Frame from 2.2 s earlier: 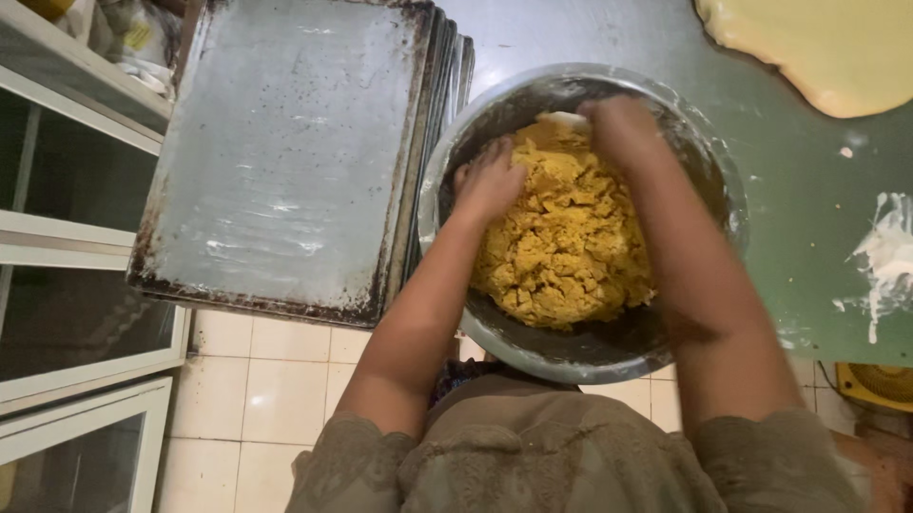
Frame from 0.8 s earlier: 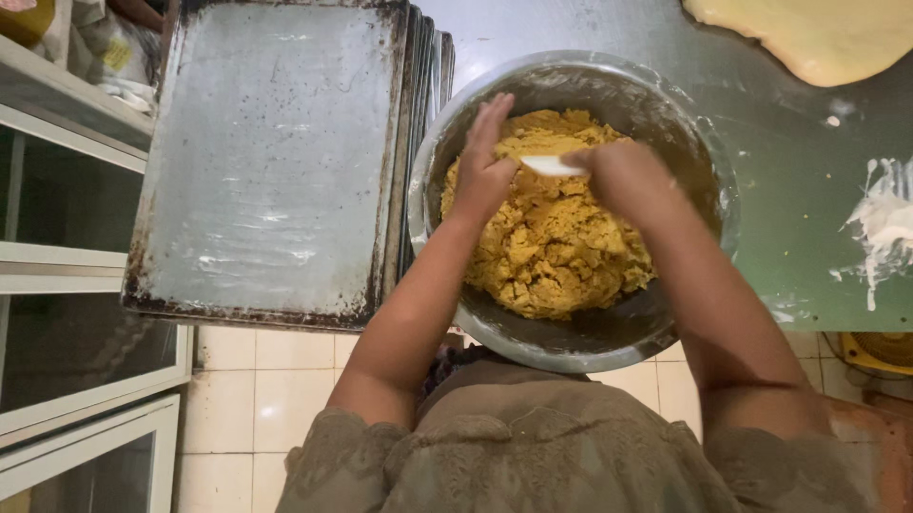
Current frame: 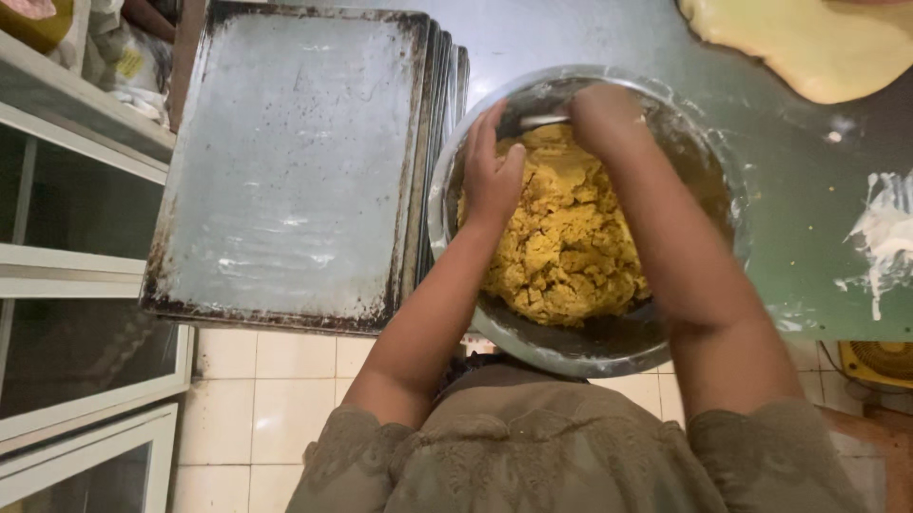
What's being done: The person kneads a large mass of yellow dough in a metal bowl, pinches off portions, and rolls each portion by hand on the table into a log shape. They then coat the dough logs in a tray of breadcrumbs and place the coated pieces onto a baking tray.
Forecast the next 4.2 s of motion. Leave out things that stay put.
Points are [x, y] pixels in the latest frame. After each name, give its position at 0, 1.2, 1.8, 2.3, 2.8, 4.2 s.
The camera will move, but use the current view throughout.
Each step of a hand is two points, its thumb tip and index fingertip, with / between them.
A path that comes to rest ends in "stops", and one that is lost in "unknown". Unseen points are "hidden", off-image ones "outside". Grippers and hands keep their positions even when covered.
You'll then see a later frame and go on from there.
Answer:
white plastic dough scraper: [553, 121] [433, 115] [453, 150] stops
small portion of yellow dough: hidden hidden hidden [385, 230] [372, 237] [380, 187]
left hand: [511, 147]/[499, 99] [346, 144]/[335, 110] [329, 184]/[317, 150] [376, 227]/[364, 189] [357, 204]/[367, 199] [325, 159]/[374, 146]
right hand: [573, 127]/[565, 127] [452, 141]/[444, 126] [369, 248]/[385, 204] [376, 270]/[390, 181] [368, 273]/[355, 198] [392, 163]/[372, 160]

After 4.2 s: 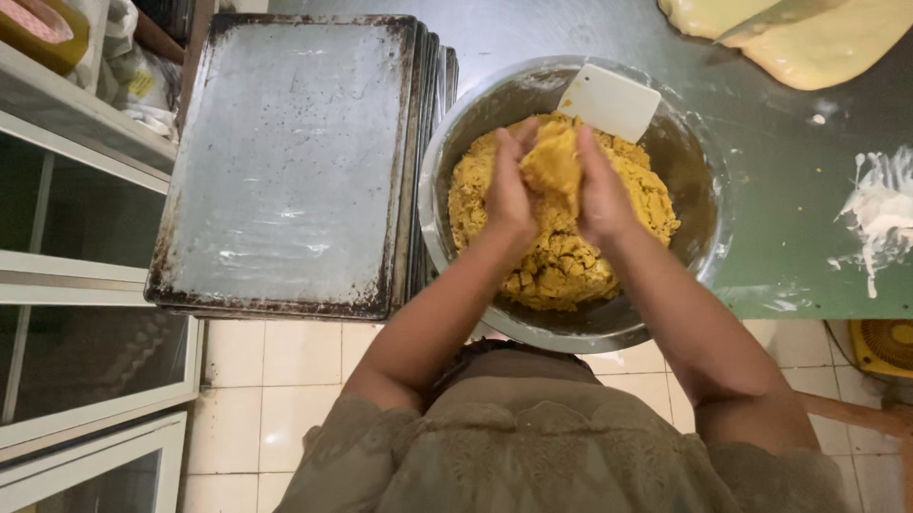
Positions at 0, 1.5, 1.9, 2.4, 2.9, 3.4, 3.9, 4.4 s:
small portion of yellow dough: [553, 162] [584, 169] [600, 168] [580, 177] [601, 187] [610, 223] [603, 191] [607, 179]
left hand: [500, 136]/[534, 125] [565, 148]/[546, 115] [579, 137]/[594, 125] [532, 165]/[561, 141] [562, 165]/[575, 127] [631, 200]/[627, 169] [578, 156]/[616, 152] [599, 159]/[566, 130]
right hand: [588, 132]/[544, 136] [595, 149]/[577, 156] [632, 143]/[643, 107] [608, 169]/[617, 121] [623, 170]/[650, 132] [601, 168]/[593, 176] [670, 145]/[629, 133] [636, 166]/[592, 177]

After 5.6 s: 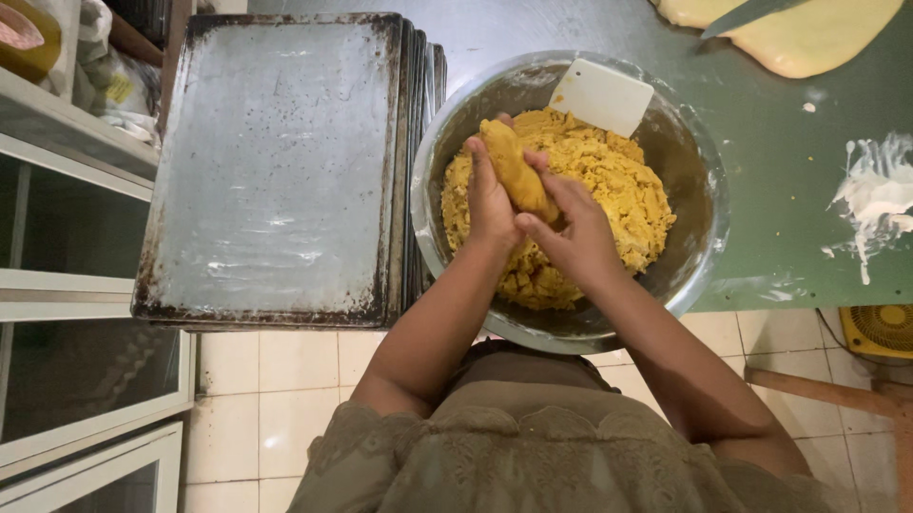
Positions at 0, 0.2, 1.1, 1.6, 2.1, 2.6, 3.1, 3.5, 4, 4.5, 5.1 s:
small portion of yellow dough: [516, 171] [515, 159] [515, 176] [510, 168] [521, 168] [530, 170] [521, 171] [511, 185] [638, 172] [688, 216] [709, 223]
left hand: [465, 143]/[504, 116] [469, 137]/[520, 122] [473, 159]/[500, 145] [469, 160]/[487, 136] [481, 161]/[494, 137] [490, 160]/[500, 137] [485, 165]/[492, 139] [471, 174]/[503, 157] [619, 190]/[644, 146] [697, 202]/[666, 180] [710, 228]/[702, 194]
right hand: [517, 219]/[537, 170] [522, 201]/[539, 161] [554, 209]/[539, 183] [562, 195]/[558, 164] [562, 192]/[549, 169] [577, 220]/[559, 175] [589, 177]/[587, 146] [533, 179]/[528, 168] [658, 193]/[648, 159] [693, 233]/[685, 201] [709, 208]/[709, 191]

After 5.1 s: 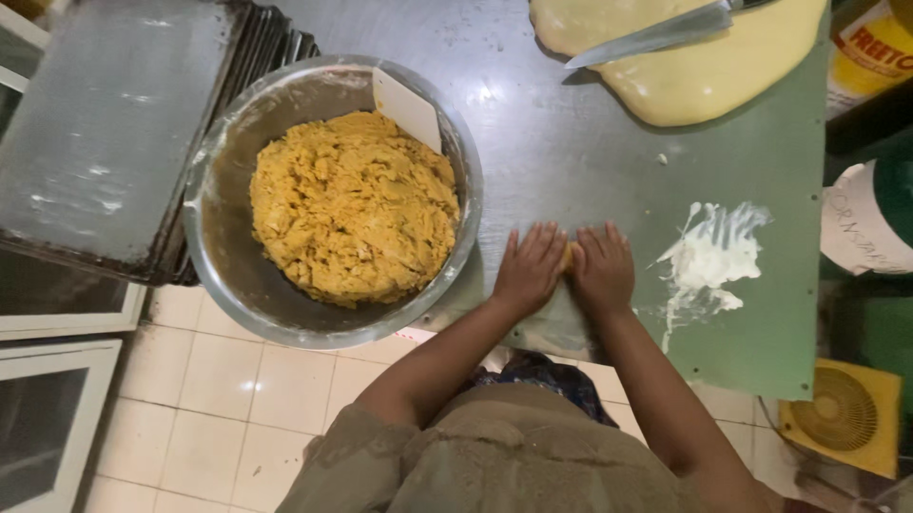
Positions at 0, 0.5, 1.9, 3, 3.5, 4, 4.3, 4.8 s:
small portion of yellow dough: [568, 256] [571, 243] [584, 237] [565, 245] [578, 205] [579, 215] [579, 212] [574, 242]
left hand: [566, 262]/[567, 225] [574, 232]/[572, 197] [595, 269]/[597, 210] [569, 298]/[570, 246] [580, 189]/[578, 152] [575, 224]/[574, 182] [576, 209]/[569, 179] [572, 234]/[560, 226]
right hand: [571, 241]/[577, 224] [568, 229]/[586, 196] [626, 202]/[636, 207] [575, 278]/[581, 239] [577, 170]/[588, 133] [571, 214]/[587, 170] [573, 202]/[576, 174] [571, 239]/[583, 217]

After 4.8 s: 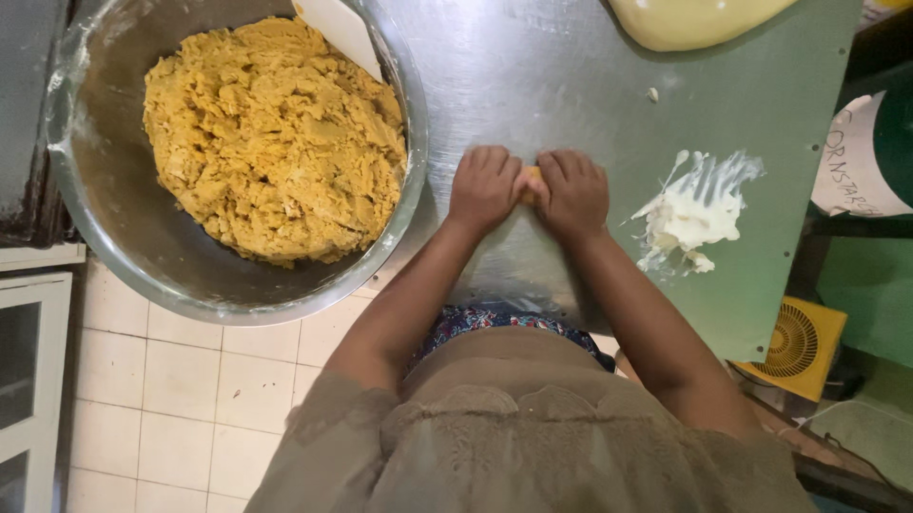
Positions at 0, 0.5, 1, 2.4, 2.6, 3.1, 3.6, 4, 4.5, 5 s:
small portion of yellow dough: [531, 182] [526, 181] [526, 172] [531, 149] [538, 153] [534, 149] [533, 149] [535, 147] [521, 169] [528, 150]
left hand: [530, 172]/[517, 163] [527, 159]/[508, 164] [539, 198]/[549, 156] [550, 148]/[544, 105] [553, 143]/[547, 93] [549, 182]/[556, 119] [561, 172]/[567, 130] [538, 153]/[528, 98] [521, 206]/[518, 158] [533, 139]/[529, 108]
right hand: [527, 179]/[541, 154] [514, 193]/[531, 150] [539, 188]/[552, 140] [545, 129]/[561, 86] [592, 110]/[599, 79] [577, 173]/[568, 132] [582, 179]/[573, 124] [544, 170]/[570, 107] [524, 185]/[533, 141] [529, 122]/[532, 98]

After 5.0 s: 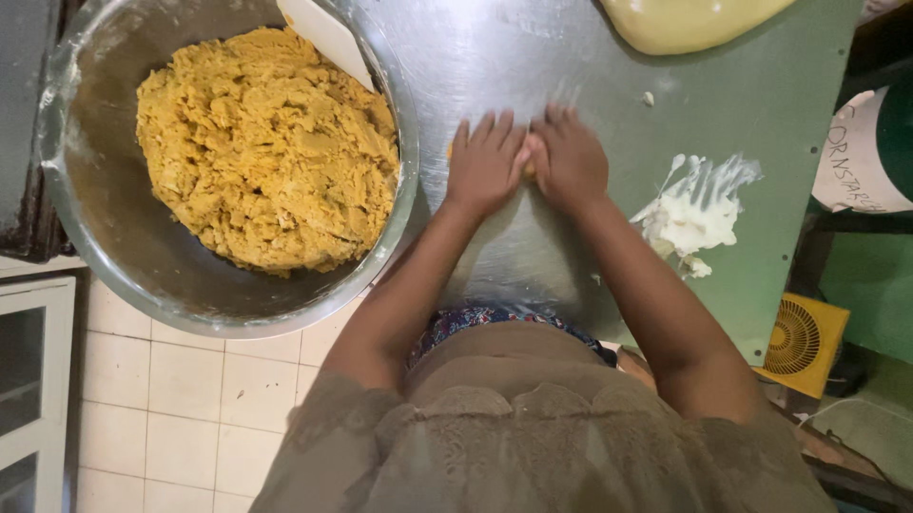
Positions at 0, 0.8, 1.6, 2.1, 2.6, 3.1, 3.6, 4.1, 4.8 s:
small portion of yellow dough: [525, 160] [518, 173] [521, 168] [525, 161] [521, 167] [520, 165] [525, 161] [526, 152] [524, 183]
left hand: [530, 149]/[525, 117] [513, 194]/[518, 153] [511, 187]/[512, 133] [523, 165]/[521, 129] [561, 174]/[554, 149] [566, 195]/[563, 150] [557, 195]/[567, 125] [550, 168]/[552, 117] [509, 202]/[505, 147]
right hand: [524, 133]/[528, 108] [519, 196]/[529, 153] [512, 187]/[528, 134] [522, 170]/[531, 141] [590, 146]/[592, 129] [582, 193]/[584, 158] [570, 193]/[579, 139] [547, 156]/[554, 118] [533, 206]/[547, 161]

